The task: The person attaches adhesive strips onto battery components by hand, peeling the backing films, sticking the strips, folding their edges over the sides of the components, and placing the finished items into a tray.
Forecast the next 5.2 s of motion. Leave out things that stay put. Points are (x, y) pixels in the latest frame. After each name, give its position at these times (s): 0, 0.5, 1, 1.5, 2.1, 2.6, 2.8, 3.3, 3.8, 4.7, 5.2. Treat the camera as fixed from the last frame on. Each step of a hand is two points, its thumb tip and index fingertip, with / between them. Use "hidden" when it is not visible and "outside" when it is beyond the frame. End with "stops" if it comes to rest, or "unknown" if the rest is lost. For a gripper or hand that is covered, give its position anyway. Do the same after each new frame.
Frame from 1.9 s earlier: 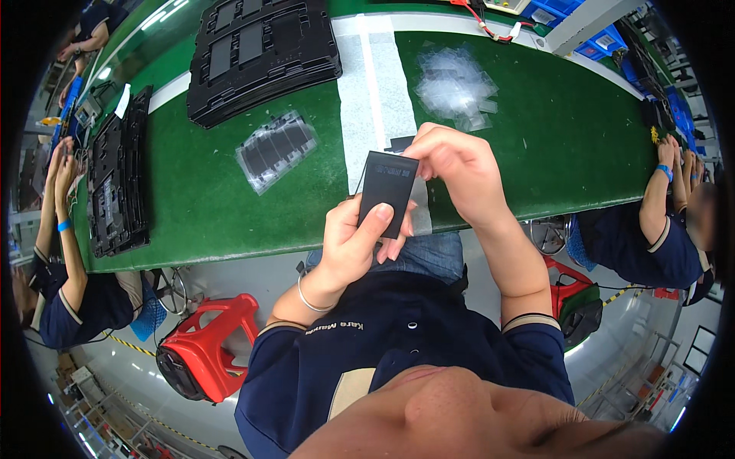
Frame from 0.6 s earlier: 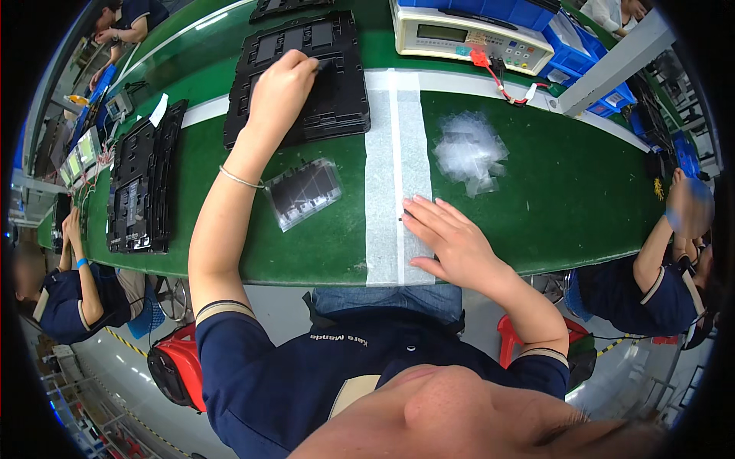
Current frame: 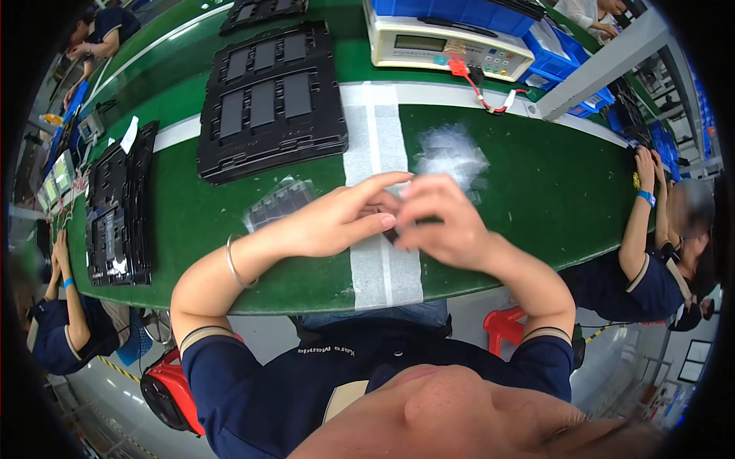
black rectangular battery: (263, 103) (263, 103) (263, 103) (263, 103) (250, 91) (381, 160) (396, 188) (401, 229) (403, 234) (380, 203) (397, 240)
black adhesive strip: (392, 233) (400, 212) (379, 211) (378, 214) (378, 214) (378, 214) (378, 214) (378, 214) (378, 214) hidden hidden
clear backing film: hidden (409, 215) (442, 156) hidden hidden hidden hidden hidden hidden hidden hidden
left hand: (385, 217)/(403, 187) (392, 226)/(379, 222) (369, 220)/(359, 210) (270, 115)/(252, 94) (260, 100)/(236, 78) (365, 158)/(364, 159) (383, 193)/(387, 181) (397, 232)/(417, 246) (400, 237)/(413, 257) (388, 212)/(404, 217) (395, 231)/(404, 228)
right hand: (406, 241)/(402, 237) (386, 227)/(405, 216) (441, 166)/(444, 143) (442, 152)/(440, 127) (430, 169)/(424, 151) (414, 152)/(403, 159) (419, 173)/(419, 174) (436, 191)/(394, 191) (470, 174)/(394, 178) (403, 209)/(394, 178) (405, 254)/(382, 228)

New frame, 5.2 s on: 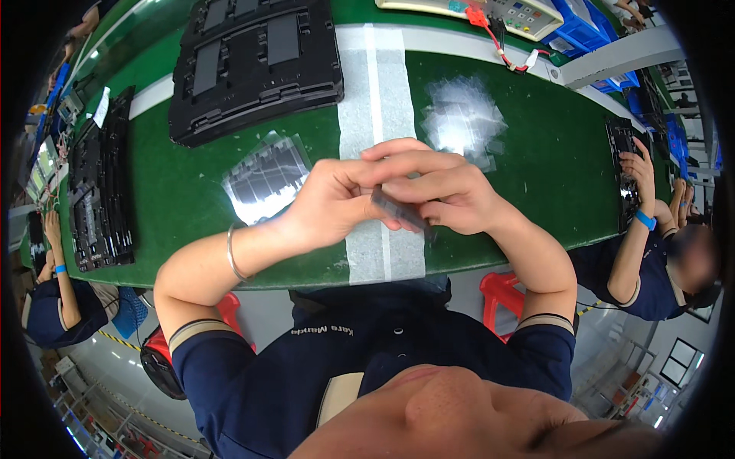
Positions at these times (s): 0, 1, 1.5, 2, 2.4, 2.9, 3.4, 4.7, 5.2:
black rectangular battery: (400, 211) (435, 188) (433, 189) (431, 190) (429, 191) (430, 188) (440, 186) (433, 189) (431, 189)
left hand: (397, 199)/(408, 195) (347, 213)/(360, 195) (346, 216)/(358, 200) (346, 218)/(356, 204) (347, 211)/(358, 202) (348, 213)/(360, 201) (351, 211)/(366, 198) (352, 211)/(363, 202) (348, 213)/(359, 205)
right hand: (409, 228)/(382, 196) (452, 212)/(436, 179) unknown

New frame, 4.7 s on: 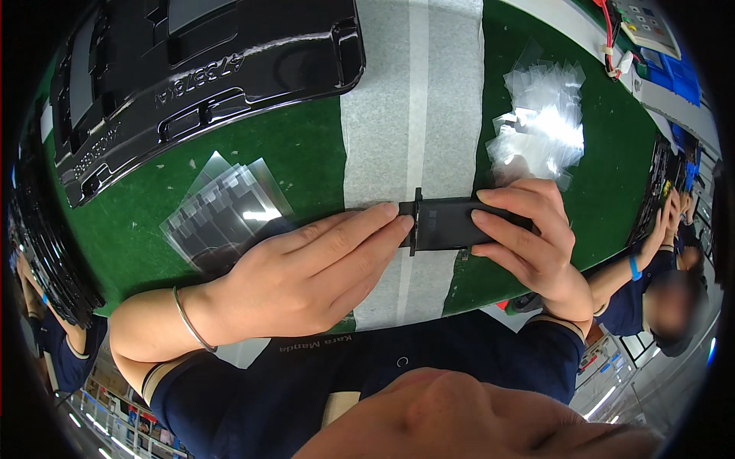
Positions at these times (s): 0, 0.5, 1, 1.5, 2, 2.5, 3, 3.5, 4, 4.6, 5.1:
black rectangular battery: (469, 224) (467, 224) (464, 224) (462, 225) (423, 274) (398, 318) (431, 329) (441, 336) (435, 339) (439, 329) (440, 330)
black adhesive strip: (410, 221) (406, 225) (405, 224) (403, 223) (399, 243) (405, 299) (442, 316) (452, 328) (444, 332) (449, 321) (447, 326)

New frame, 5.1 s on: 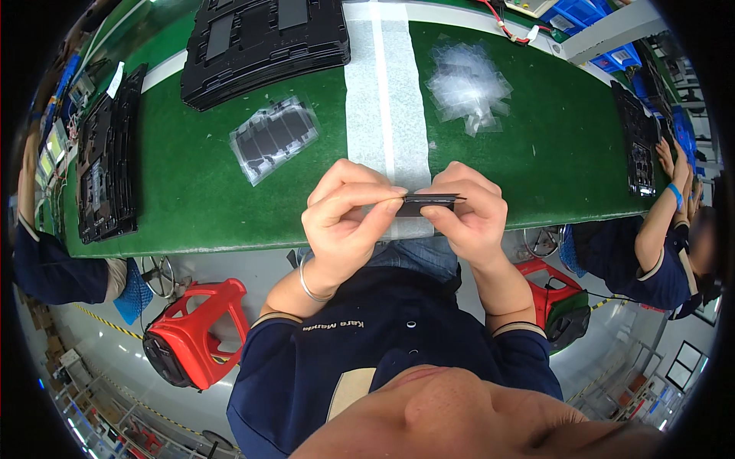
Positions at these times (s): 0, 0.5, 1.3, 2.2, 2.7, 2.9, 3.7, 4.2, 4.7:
black rectangular battery: (426, 205) (430, 188) (407, 200) (408, 219) (403, 198) (401, 184) (398, 203) stops
black adhesive strip: (431, 199) (431, 183) (406, 191) (410, 206) (403, 194) (399, 181) (413, 181) (413, 176) (409, 179)
left hand: (399, 200)/(398, 191) (440, 218)/(408, 163) (401, 204)/(407, 189) (404, 213)/(410, 205) (400, 200)/(398, 183) (402, 194)/(394, 172) (398, 209)/(412, 213) (394, 209)/(408, 221) (395, 208)/(404, 224)
right hand: (417, 212)/(422, 192) (412, 192)/(423, 174) (426, 198)/(431, 183) (434, 218)/(435, 213) (418, 203)/(426, 180) (366, 245)/(410, 157) (403, 195)/(399, 172) (398, 203)/(400, 170) (413, 172)/(415, 179)

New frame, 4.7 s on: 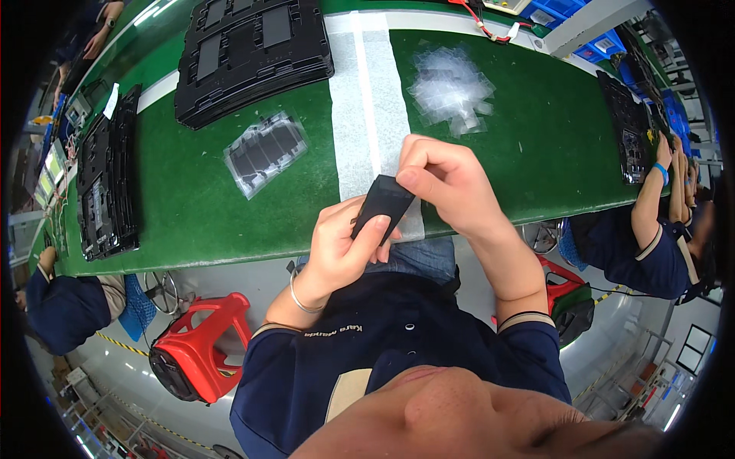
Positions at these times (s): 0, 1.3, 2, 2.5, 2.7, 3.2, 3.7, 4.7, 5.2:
black rectangular battery: (381, 209) (375, 197) (235, 36) (240, 42) stops
black adhesive strip: (394, 186) (385, 170) hidden hidden hidden hidden hidden hidden hidden
clear sheet of black adhesive strips: hidden hidden hidden (269, 150) (269, 150) (246, 105) (320, 124) (375, 185) (368, 184)
stack of adhesive strip sheets: (265, 153) (265, 153) (265, 153) (265, 153) (265, 153) (265, 153) (265, 153) (265, 153) (280, 150)
left hand: (383, 215)/(393, 230) (378, 205)/(391, 214) (222, 50)/(223, 35) (258, 128)/(246, 99) (261, 160)/(245, 130) (234, 124)/(232, 119) (297, 106)/(312, 92) (372, 178)/(372, 154) (279, 170)/(275, 118)
right hand: (397, 178)/(400, 185) (374, 169)/(384, 168) (392, 178)/(399, 172) (394, 174)/(400, 167) (391, 172)/(397, 166) (394, 157)/(393, 151) (366, 145)/(354, 121) (448, 155)/(450, 151) (461, 99)/(461, 86)

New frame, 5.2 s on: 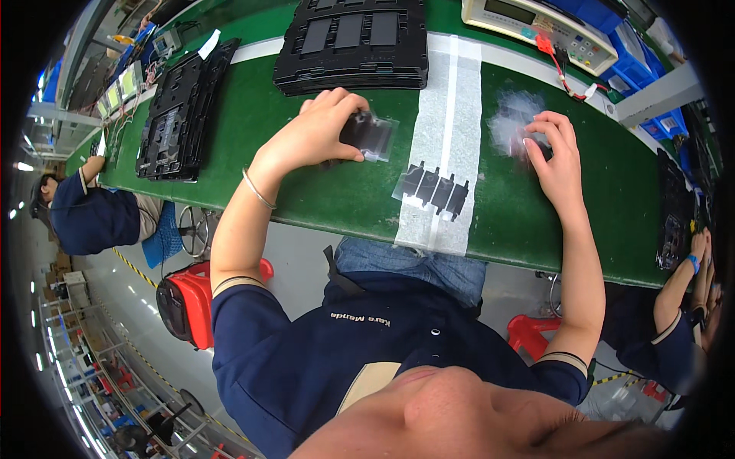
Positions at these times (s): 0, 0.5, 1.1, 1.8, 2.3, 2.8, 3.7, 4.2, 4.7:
black rectangular battery: (316, 36) (316, 36) (316, 36) (316, 36) (316, 36) (316, 36) (320, 31) (315, 6) (450, 136)
stack of adhesive strip sheets: (363, 137) (350, 135) (317, 118) (351, 122) stops
left hand: (354, 154)/(365, 108) (345, 156)/(330, 106) (330, 120)/(314, 100) (425, 262)/(420, 256) (448, 244)/(441, 234) (459, 252)/(458, 239) (324, 45)/(303, 27) (315, 19)/(308, 13) (447, 148)/(465, 133)
right hand: (531, 142)/(534, 130) (523, 150)/(524, 141) (449, 157)/(443, 134) (360, 128)/(344, 99) (373, 223)/(350, 191) (341, 191)/(311, 189) (486, 105)/(478, 102) (471, 115)/(465, 111) (472, 125)/(471, 126)

